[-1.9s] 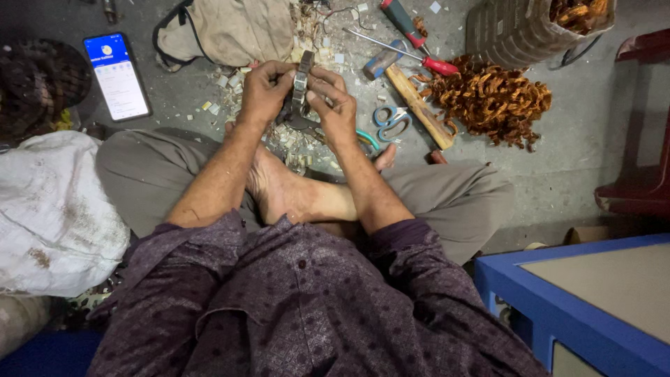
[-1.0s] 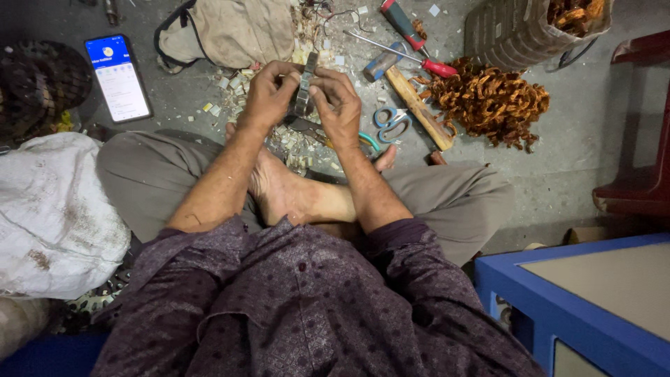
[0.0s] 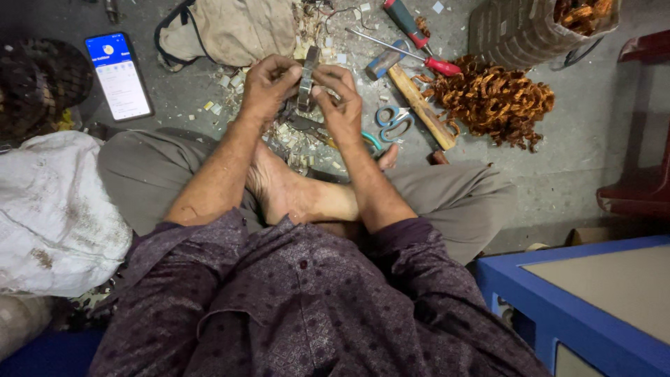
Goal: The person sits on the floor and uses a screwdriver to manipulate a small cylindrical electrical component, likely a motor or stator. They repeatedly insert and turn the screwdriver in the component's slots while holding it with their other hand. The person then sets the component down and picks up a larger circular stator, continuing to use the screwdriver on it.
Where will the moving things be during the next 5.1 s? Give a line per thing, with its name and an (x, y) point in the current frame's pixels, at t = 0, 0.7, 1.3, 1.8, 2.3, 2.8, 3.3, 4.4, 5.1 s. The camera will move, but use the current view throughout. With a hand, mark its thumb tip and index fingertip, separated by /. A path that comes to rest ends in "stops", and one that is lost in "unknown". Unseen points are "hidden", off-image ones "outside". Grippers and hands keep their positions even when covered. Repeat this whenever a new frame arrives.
left hand: (298, 68)/(297, 64) (300, 82)/(302, 70) (294, 71)/(294, 60) (285, 58)/(288, 62) (298, 83)/(302, 67) (303, 83)/(304, 71) (285, 64)/(279, 62) (298, 75)/(299, 66) (300, 75)/(302, 72)

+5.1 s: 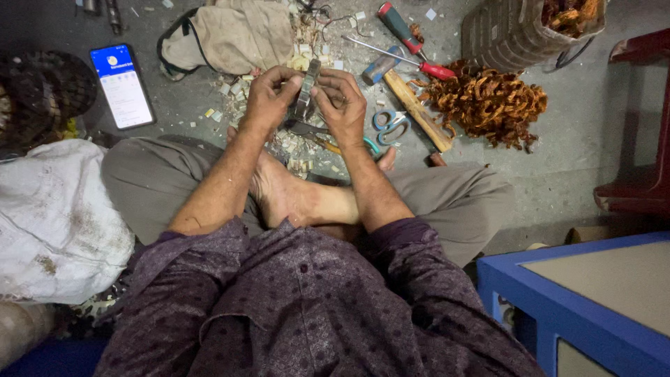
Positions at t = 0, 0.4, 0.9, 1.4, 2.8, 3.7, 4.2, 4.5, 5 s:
left hand: (299, 82)/(300, 79) (296, 78)/(301, 74) (286, 69)/(285, 71) (298, 86)/(300, 77) (298, 78)/(300, 72) (297, 73)/(298, 69) (290, 75)/(286, 72) (289, 73)/(285, 69) (294, 74)/(291, 70)
right hand: (314, 91)/(319, 80) (308, 93)/(309, 88) (292, 113)/(308, 76) (316, 90)/(314, 86) (311, 97)/(312, 85) (306, 97)/(308, 76) (298, 108)/(306, 78) (301, 104)/(310, 75) (306, 104)/(311, 77)

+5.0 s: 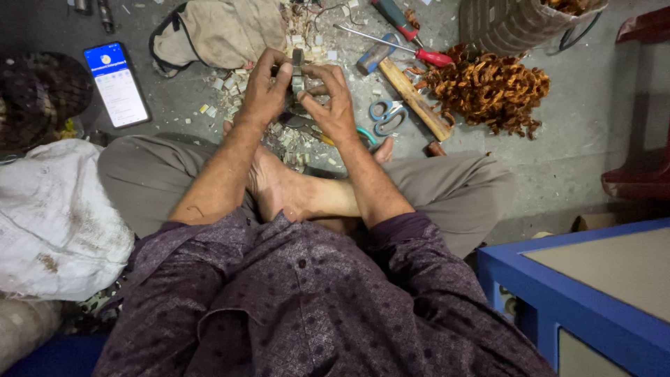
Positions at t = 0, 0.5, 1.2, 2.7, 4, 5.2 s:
left hand: (289, 66)/(286, 63) (276, 59)/(280, 60) (289, 77)/(290, 68) (295, 77)/(298, 60) (273, 58)/(278, 60) (298, 80)/(304, 64)
right hand: (302, 96)/(306, 69) (310, 85)/(313, 66) (306, 84)/(306, 80) (310, 80)/(312, 74) (303, 94)/(313, 67) (314, 82)/(315, 78)

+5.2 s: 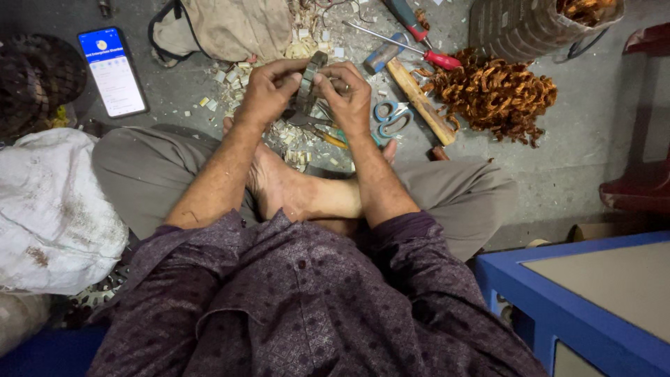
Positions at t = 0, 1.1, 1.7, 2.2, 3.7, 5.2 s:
thick slotted stator with grey rim and yellow face: (309, 83) (301, 78) (335, 61) (305, 69) hidden hidden
thin slotted stator with yellow-brown rim: hidden hidden hidden hidden outside (305, 74)
left hand: (302, 76)/(309, 59) (265, 45)/(266, 56) (305, 68)/(293, 41) (285, 57)/(284, 53) (67, 118)/outside (297, 68)/(303, 46)
right hand: (319, 79)/(320, 75) (289, 108)/(308, 63) (364, 66)/(365, 57) (320, 89)/(331, 66) (374, 89)/(374, 78) (313, 64)/(317, 47)

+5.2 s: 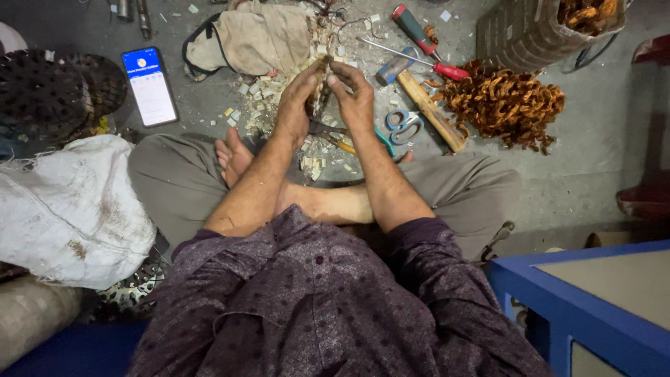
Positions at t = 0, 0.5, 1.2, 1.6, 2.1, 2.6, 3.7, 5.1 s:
left hand: (313, 80)/(319, 62) (311, 85)/(315, 70) (317, 88)/(313, 72) (304, 81)/(302, 76) (312, 85)/(314, 72) (318, 85)/(319, 76) (311, 87)/(316, 76) (320, 88)/(321, 79)
right hand: (328, 77)/(332, 62) (326, 80)/(328, 76) (329, 101)/(325, 83) (318, 92)/(320, 78) (327, 88)/(328, 78) (330, 84)/(332, 83) (328, 90)/(329, 86) (333, 88)/(335, 84)

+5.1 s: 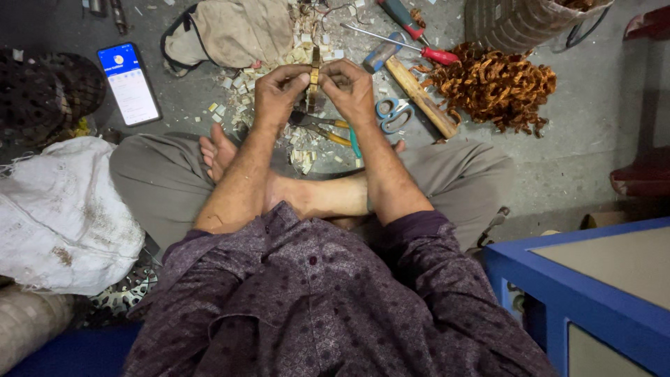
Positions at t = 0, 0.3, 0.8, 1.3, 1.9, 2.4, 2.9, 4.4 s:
left hand: (308, 79)/(308, 70) (304, 74)/(306, 64) (302, 68)/(300, 65) (299, 69)/(296, 64) (293, 68)/(292, 49) (300, 74)/(303, 63) (296, 67)/(297, 67) (295, 59)/(294, 59)
right hand: (321, 78)/(323, 74) (310, 94)/(318, 80) (312, 89)/(318, 71) (312, 88)/(316, 71) (315, 81)/(317, 67) (314, 71)/(314, 70) (308, 91)/(308, 78) (308, 88)/(315, 67)

